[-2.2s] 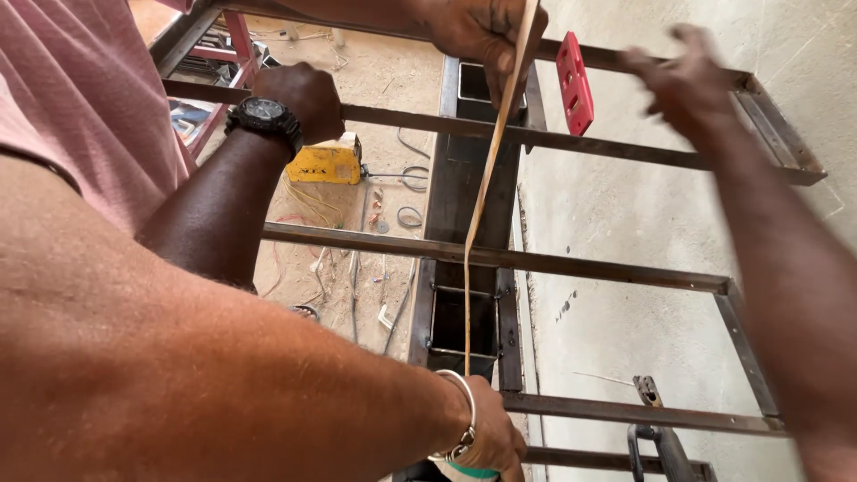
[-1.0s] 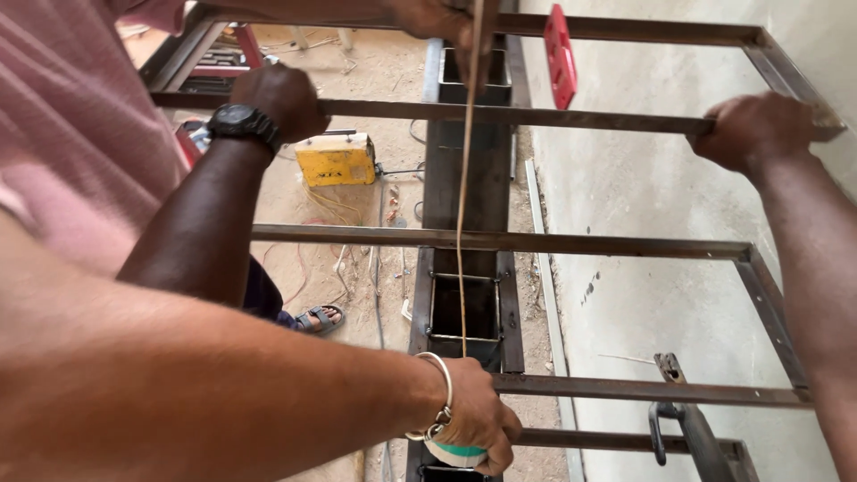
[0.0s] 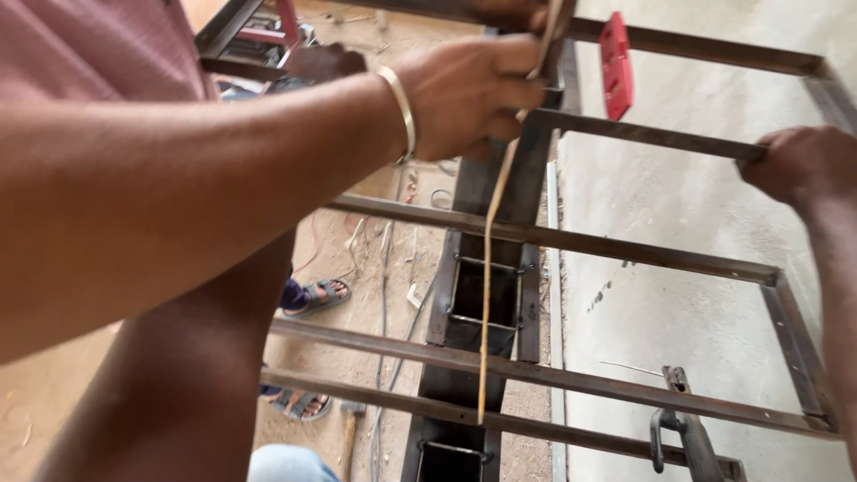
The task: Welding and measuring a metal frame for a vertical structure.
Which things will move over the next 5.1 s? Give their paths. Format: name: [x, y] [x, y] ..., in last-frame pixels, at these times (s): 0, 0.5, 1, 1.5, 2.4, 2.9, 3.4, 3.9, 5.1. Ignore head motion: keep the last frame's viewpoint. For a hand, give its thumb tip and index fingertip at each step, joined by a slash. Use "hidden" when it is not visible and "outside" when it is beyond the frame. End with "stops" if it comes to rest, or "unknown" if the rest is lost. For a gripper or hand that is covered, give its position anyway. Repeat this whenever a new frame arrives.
rectangular angle-iron step frame: [542, 118] [553, 117] [524, 118] [518, 117] [520, 125] stops
left hand: [467, 151]/[498, 139] [486, 123]/[526, 126] [460, 312]/[502, 304] [474, 315]/[492, 314] [483, 302]/[509, 302] [483, 301]/[507, 301] [483, 308]/[504, 304] [481, 309]/[503, 307] [479, 300]/[499, 307]
right hand: [751, 149]/[770, 171] [753, 161]/[774, 175] [755, 157]/[776, 179] stops

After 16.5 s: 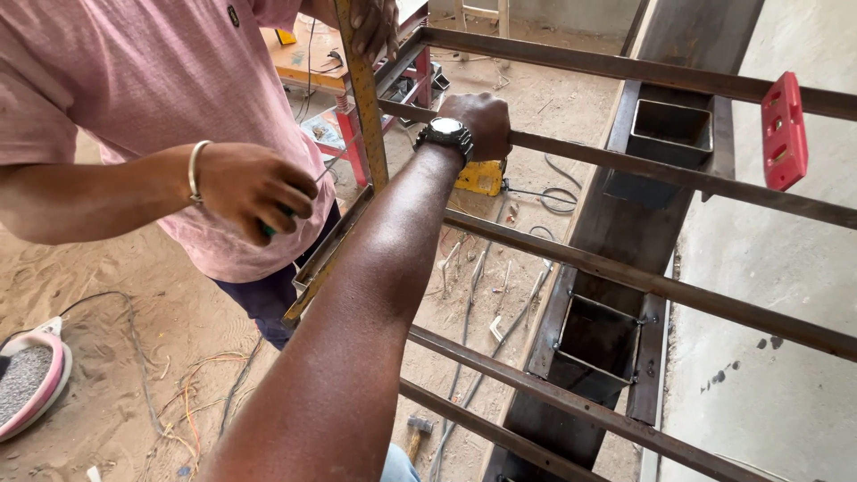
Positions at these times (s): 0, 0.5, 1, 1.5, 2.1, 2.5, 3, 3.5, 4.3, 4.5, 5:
rectangular angle-iron step frame: [643, 166] [644, 165] [651, 162] [587, 159] [607, 172] [603, 171] [589, 181] [608, 173] [596, 180] stops
left hand: [504, 142]/[494, 134] [505, 141]/[494, 133] [505, 137]/[493, 131] [466, 139]/[445, 137] [453, 144]/[425, 147] [450, 142]/[421, 150] outside [472, 144]/[451, 144] [453, 154]/[439, 149] [453, 152]/[436, 152] [453, 148]/[438, 143]

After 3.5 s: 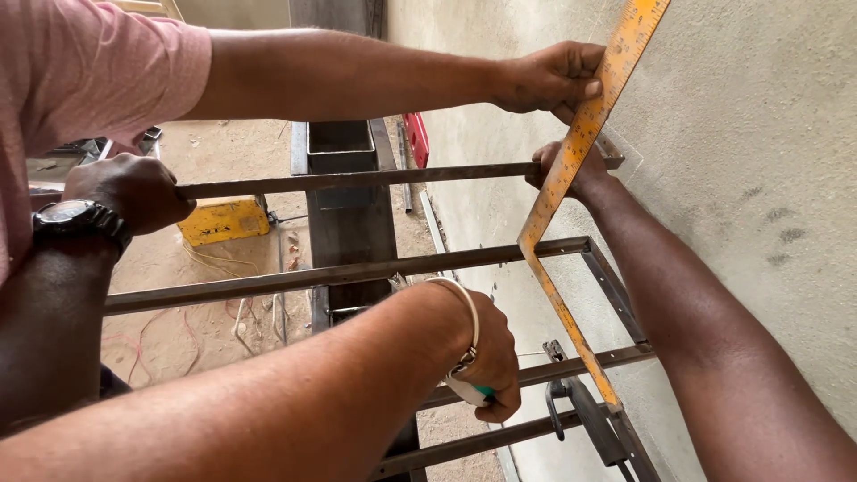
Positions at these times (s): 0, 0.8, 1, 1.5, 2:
left hand: [195, 199]/[173, 205] [179, 216]/[161, 216] [177, 214]/[158, 221] [175, 210]/[155, 209] [182, 209]/[164, 212]

